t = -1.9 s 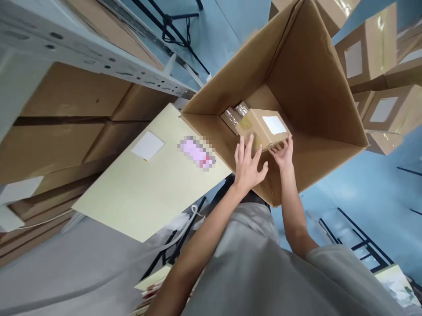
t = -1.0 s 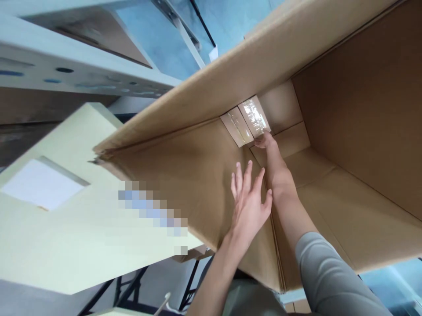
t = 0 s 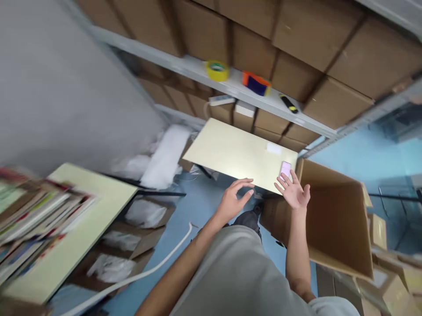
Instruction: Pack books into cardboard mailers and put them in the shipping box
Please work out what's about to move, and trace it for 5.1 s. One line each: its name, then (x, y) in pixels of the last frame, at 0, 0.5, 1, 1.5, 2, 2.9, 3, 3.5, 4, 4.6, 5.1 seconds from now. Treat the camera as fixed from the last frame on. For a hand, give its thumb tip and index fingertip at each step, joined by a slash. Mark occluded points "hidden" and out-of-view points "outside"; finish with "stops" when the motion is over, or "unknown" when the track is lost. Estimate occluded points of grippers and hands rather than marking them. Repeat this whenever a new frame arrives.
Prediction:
small green and yellow book: hidden outside outside outside outside (168, 148) (192, 144) (227, 131) (230, 126) (230, 119) (230, 126)
left hand: (251, 190)/(254, 188) outside outside outside outside (152, 153)/(160, 156) (177, 146)/(182, 150) (223, 138)/(223, 138) (219, 126)/(220, 128) (225, 127)/(226, 130) (219, 126)/(221, 131)
right hand: (306, 180)/(288, 170) (107, 177)/(103, 177) outside unknown

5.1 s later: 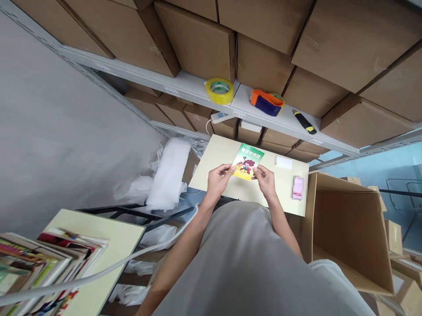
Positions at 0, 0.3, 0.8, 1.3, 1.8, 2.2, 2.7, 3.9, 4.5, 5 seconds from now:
small green and yellow book: (247, 162) (243, 156) (250, 164) (240, 157) (243, 168) (251, 174) (234, 173) (243, 169) (243, 174) (245, 166)
left hand: (236, 166)/(235, 166) (236, 167)/(236, 166) (237, 166)/(236, 164) (236, 168)/(236, 167) (231, 167)/(232, 165) (249, 188)/(254, 187) (227, 172)/(227, 170) (234, 169)/(230, 163) (234, 175)/(233, 172) (242, 175)/(246, 168)
right hand: (251, 167)/(250, 167) (249, 167)/(249, 164) (252, 168)/(253, 173) (244, 168)/(244, 165) (247, 171)/(247, 175) (241, 173)/(242, 170) (236, 176)/(237, 176) (252, 172)/(256, 167) (251, 176)/(252, 174) (244, 166)/(244, 169)

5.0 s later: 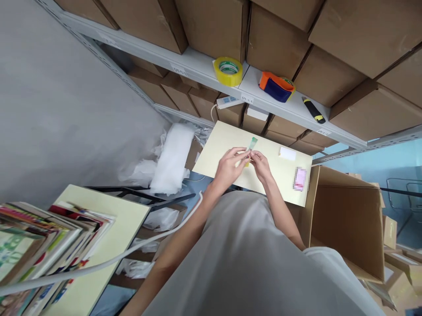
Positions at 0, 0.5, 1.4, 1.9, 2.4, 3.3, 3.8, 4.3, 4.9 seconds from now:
small green and yellow book: (251, 150) (253, 144) (224, 147) (223, 142) stops
thin white foam wrapping sheet: hidden hidden hidden hidden (143, 147) (143, 147) (145, 145) (141, 142) (121, 144)
left hand: (247, 159)/(252, 152) (246, 152)/(252, 149) (222, 151)/(220, 147) (178, 157)/(178, 154) unknown
right hand: (249, 151)/(249, 155) (248, 151)/(248, 152) (231, 152)/(232, 153) (215, 146)/(217, 148) (147, 165)/(151, 169) (146, 170)/(148, 174) (153, 174)/(155, 178) (152, 172)/(154, 176) (127, 153)/(143, 147)

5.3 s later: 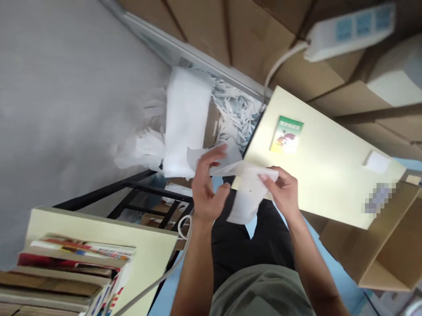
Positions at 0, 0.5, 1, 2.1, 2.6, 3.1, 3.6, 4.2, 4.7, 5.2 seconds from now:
small green and yellow book: (287, 136) (287, 136) (287, 136) (287, 136) (287, 136) (287, 136) (284, 135) (311, 157) (310, 174) (307, 174)
thin white foam wrapping sheet: (241, 178) (363, 204) (348, 187) (351, 183) (337, 181) stops
left hand: (234, 178)/(228, 161) (325, 188)/(317, 182) (319, 167)/(324, 155) (328, 188)/(319, 164) (322, 182)/(316, 159) (320, 180)/(318, 163) (275, 137)/(273, 133) (309, 161)/(298, 160) (305, 174)/(301, 173) (293, 170)/(291, 170)
right hand: (259, 173)/(260, 177) (376, 195)/(360, 191) (357, 190)/(349, 186) (338, 185)/(343, 174) (334, 181)/(345, 172) (321, 177)/(331, 165) (280, 159)/(283, 141) (321, 167)/(316, 157) (318, 178)/(313, 178) (313, 180)/(311, 177)

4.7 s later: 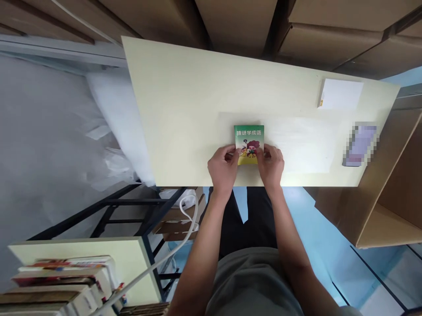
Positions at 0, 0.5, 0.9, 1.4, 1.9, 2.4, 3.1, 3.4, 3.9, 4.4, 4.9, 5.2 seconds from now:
small green and yellow book: (249, 145) (248, 146) (248, 146) (247, 146) (245, 145) (249, 146) (265, 149) (282, 153) (275, 149) (273, 148) (258, 143) (276, 144)
thin white foam wrapping sheet: (277, 143) (278, 144) (283, 144) (286, 144) (285, 143) (290, 142) (308, 149) (310, 151) (301, 150) (300, 149) (287, 143) (297, 143)
left hand: (239, 148)/(238, 148) (224, 147)/(221, 148) (242, 150)/(239, 142) (244, 146)/(242, 135) (248, 144)/(243, 124) (240, 138)/(234, 131) (265, 129)/(270, 128) (289, 129)/(288, 133) (281, 132)/(283, 132) (264, 150)/(261, 145) (260, 152)/(257, 148) (284, 151)/(280, 146)
right hand: (259, 147)/(259, 148) (256, 151)/(259, 147) (257, 151)/(259, 145) (243, 155)/(258, 144) (244, 153)/(256, 139) (247, 153)/(257, 138) (257, 167)/(257, 154) (278, 167)/(273, 167) (277, 166)/(280, 157) (279, 167)/(280, 156) (265, 162)/(262, 150) (285, 157)/(279, 150)

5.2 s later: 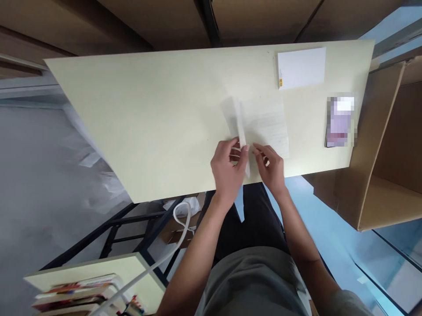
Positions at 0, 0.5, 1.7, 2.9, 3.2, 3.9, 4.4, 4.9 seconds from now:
small green and yellow book: (241, 139) (248, 133) (222, 144) (161, 168) (280, 156) (16, 169) (87, 130) hidden
thin white foam wrapping sheet: (257, 133) (256, 132) (222, 143) (161, 166) (280, 155) (12, 167) (83, 128) hidden
left hand: (247, 146)/(244, 140) (235, 141)/(228, 132) (216, 153)/(214, 145) (169, 169)/(182, 160) (213, 163)/(219, 154) (102, 180)/(89, 167) outside outside
right hand: (254, 151)/(249, 145) (265, 147)/(260, 138) (245, 150)/(242, 143) (202, 167)/(210, 151) (288, 165)/(299, 153) (107, 168)/(113, 150) (119, 122)/(143, 105) unknown

